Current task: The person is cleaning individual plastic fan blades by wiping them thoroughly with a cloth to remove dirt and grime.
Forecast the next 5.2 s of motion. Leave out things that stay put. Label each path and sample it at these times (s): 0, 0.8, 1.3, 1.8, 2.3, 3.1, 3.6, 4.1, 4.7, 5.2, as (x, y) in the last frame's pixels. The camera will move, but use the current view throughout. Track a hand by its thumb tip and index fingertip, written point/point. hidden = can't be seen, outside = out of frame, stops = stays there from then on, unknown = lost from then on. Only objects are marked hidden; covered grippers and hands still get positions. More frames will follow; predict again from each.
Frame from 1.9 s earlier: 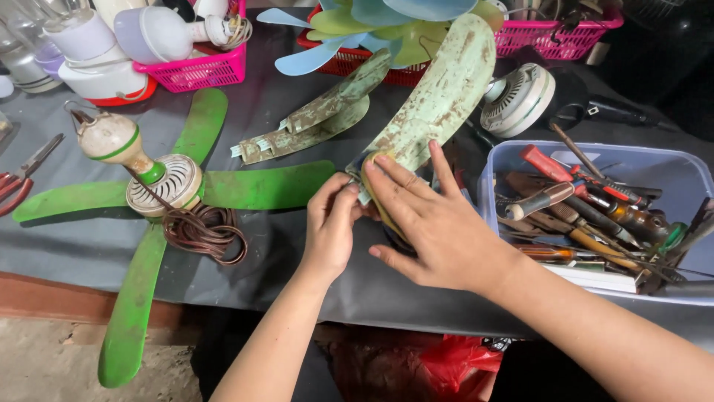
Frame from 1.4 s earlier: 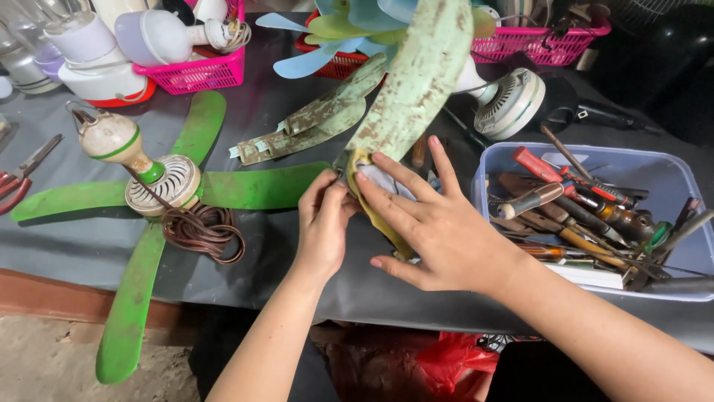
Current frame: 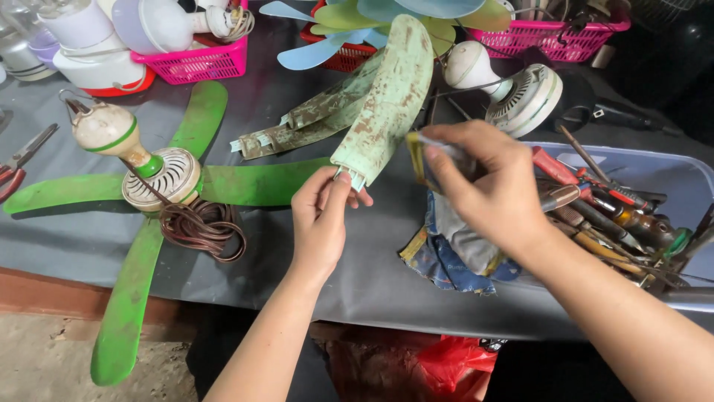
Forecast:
pale mint-green plastic fan blade: (390, 98) (457, 111) (447, 120) (445, 128) (459, 150) (411, 100) (448, 96) (365, 137) (355, 114) (326, 106)
blue patterned cloth with yellow trim: (452, 229) (442, 225) (438, 234) (425, 247) (411, 259) (452, 211) (448, 226) (446, 212) (421, 190) (405, 209)
left hand: (345, 177)/(354, 194) (377, 206)/(378, 230) (379, 202)/(384, 223) (380, 202)/(381, 221) (379, 201)/(385, 219) (326, 186)/(343, 202) (368, 191)/(379, 206) (361, 184)/(375, 201) (355, 185)/(380, 186) (331, 176)/(353, 178)
right hand: (432, 152)/(424, 136) (430, 140)/(427, 135) (420, 145)/(422, 145) (404, 162)/(403, 154) (381, 182)/(385, 181) (467, 128)/(471, 110) (444, 157)/(437, 164) (461, 157)/(456, 130) (396, 252)/(370, 197) (397, 262)/(380, 189)

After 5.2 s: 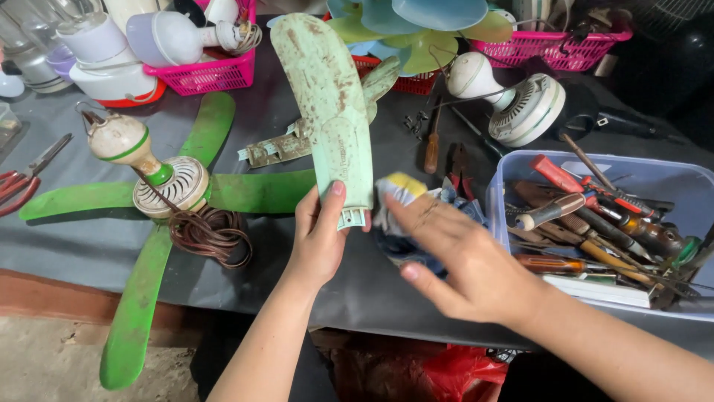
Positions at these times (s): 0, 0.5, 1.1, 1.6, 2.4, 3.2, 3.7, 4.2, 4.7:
pale mint-green plastic fan blade: (335, 117) (365, 141) (396, 160) (384, 137) (422, 143) (406, 154) (421, 161) (398, 164) (413, 175)
blue patterned cloth with yellow trim: (413, 218) (413, 216) (452, 242) (436, 236) (442, 251) (447, 238) (463, 227) (441, 246) (455, 236)
left hand: (340, 185)/(361, 187) (375, 207)/(392, 216) (406, 227)/(415, 248) (387, 212)/(408, 218) (402, 219)/(403, 253) (404, 214)/(407, 246) (419, 230)/(418, 261) (419, 218)/(419, 200) (429, 256)/(425, 196)
right hand: (405, 270)/(388, 198) (401, 252)/(390, 176) (426, 215)/(420, 150) (453, 220)/(422, 175) (413, 224)/(420, 230) (420, 179)/(415, 182) (448, 144)/(441, 143) (407, 204)/(410, 183) (432, 178)/(428, 171)

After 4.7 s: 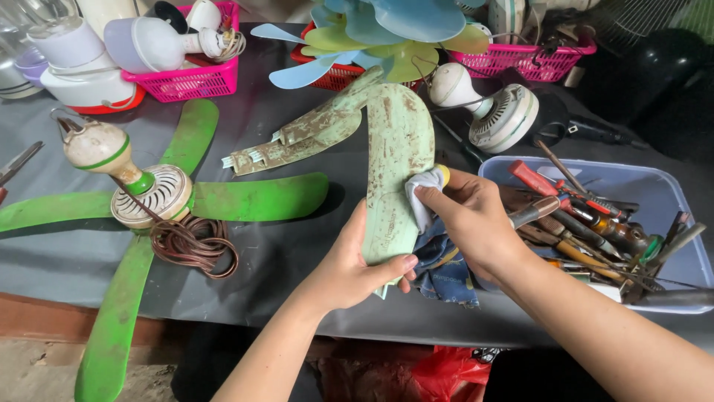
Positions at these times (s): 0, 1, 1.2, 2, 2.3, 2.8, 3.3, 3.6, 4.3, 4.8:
pale mint-green plastic fan blade: (396, 181) (405, 189) (415, 194) (383, 177) (387, 181) (404, 193) (393, 188) (400, 202) (384, 194) (394, 195)
blue patterned cloth with yellow trim: (437, 240) (446, 235) (452, 235) (453, 211) (440, 233) (442, 260) (435, 277) (441, 253) (430, 273) (435, 271)
left hand: (413, 260)/(407, 201) (418, 278)/(422, 211) (421, 285)/(428, 216) (395, 239)/(389, 198) (387, 246)/(390, 197) (400, 263)/(406, 225) (389, 256)/(398, 216) (391, 266)/(404, 222) (391, 254)/(396, 215) (366, 238)/(403, 212)
right hand: (414, 184)/(410, 178) (434, 139)/(424, 144) (450, 130)/(439, 141) (507, 139)/(505, 134) (460, 198)/(441, 180) (415, 218)/(420, 212) (399, 228)/(408, 232) (428, 175)/(441, 172) (394, 225)/(383, 221) (397, 206)/(392, 203)

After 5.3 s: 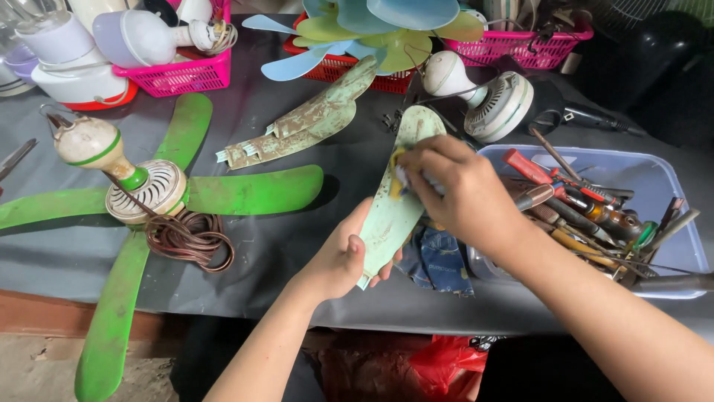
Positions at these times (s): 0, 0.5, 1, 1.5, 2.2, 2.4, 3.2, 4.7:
pale mint-green plastic fan blade: (393, 203) (386, 201) (384, 198) (397, 196) (381, 171) (375, 187) (373, 166) (374, 174)
blue patterned cloth with yellow trim: (435, 251) (429, 252) (428, 252) (431, 243) (447, 204) (430, 260) (432, 218) (420, 246)
left hand: (352, 238)/(406, 213) (332, 245)/(396, 213) (357, 255)/(387, 217) (362, 263)/(396, 221) (321, 251)/(381, 194) (321, 254)/(389, 197) (289, 228)/(350, 176) (357, 200)/(373, 174)
right hand: (406, 168)/(406, 168) (397, 171)/(390, 168) (390, 163)/(388, 163) (409, 135)/(409, 138) (361, 217)/(368, 228) (389, 174)/(388, 179) (352, 251)/(350, 259) (418, 186)/(403, 186)

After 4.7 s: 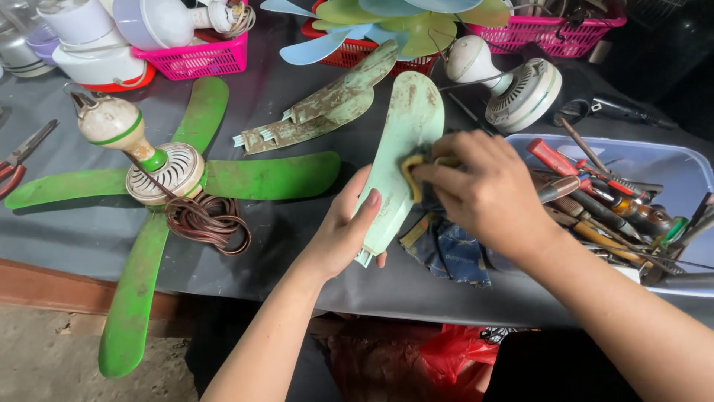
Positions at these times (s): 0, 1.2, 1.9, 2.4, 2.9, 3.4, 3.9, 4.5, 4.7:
pale mint-green plastic fan blade: (396, 162) (381, 166) (390, 178) (386, 196) (395, 192) (407, 199) (397, 206) (392, 217) (396, 211)
blue patterned cloth with yellow trim: (441, 237) (442, 238) (434, 253) (442, 249) (450, 236) (457, 241) (451, 249) (439, 257) (449, 252)
left hand: (380, 188)/(394, 162) (381, 223)/(346, 141) (393, 228)/(362, 175) (400, 230)/(379, 180) (393, 231)/(377, 179) (408, 236)/(387, 185) stops
right hand: (440, 176)/(426, 175) (407, 204)/(401, 184) (399, 211)/(393, 205) (408, 172)/(420, 179) (434, 149)/(446, 155) (432, 134)/(444, 142) (415, 143)/(424, 148) (396, 181)/(401, 182) (412, 163)/(419, 160)

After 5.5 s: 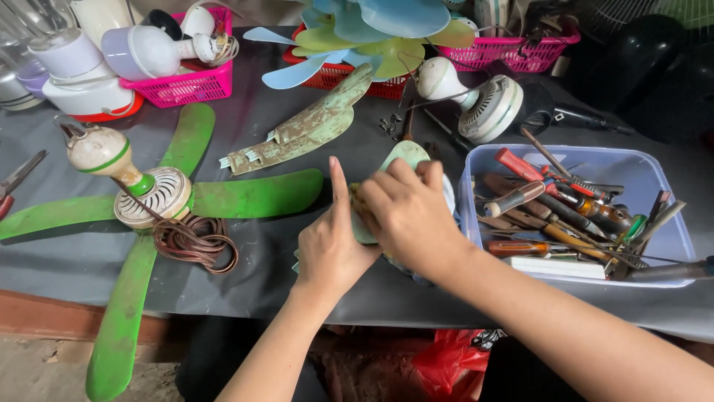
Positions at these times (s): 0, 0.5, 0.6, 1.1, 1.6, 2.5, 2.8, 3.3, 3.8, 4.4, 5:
pale mint-green plastic fan blade: (365, 218) (366, 215) (373, 212) (378, 192) (389, 206) (367, 222) (366, 228) (372, 235) (369, 233) (362, 233) (376, 239)
blue patterned cloth with yellow trim: (411, 262) (407, 260) (428, 253) (440, 220) (441, 242) (429, 248) (428, 258) (434, 248) (424, 260) (413, 264) (435, 256)
left hand: (377, 238)/(331, 164) (384, 234)/(334, 161) (377, 237)/(336, 157) (385, 234)/(342, 162) (384, 220)/(383, 195) (381, 219)/(378, 205) (386, 221)/(382, 208) (389, 226)/(383, 214) (386, 224)/(384, 206) (378, 221)/(375, 204) (389, 236)/(386, 221)
right hand: (363, 204)/(373, 205) (373, 200)/(378, 202) (390, 168)/(398, 169) (471, 141)/(463, 139) (417, 200)/(437, 214) (406, 185)/(406, 181) (394, 199)/(390, 191) (413, 178)/(409, 171) (392, 193)/(392, 188) (382, 208)/(382, 206) (406, 167)/(407, 164)

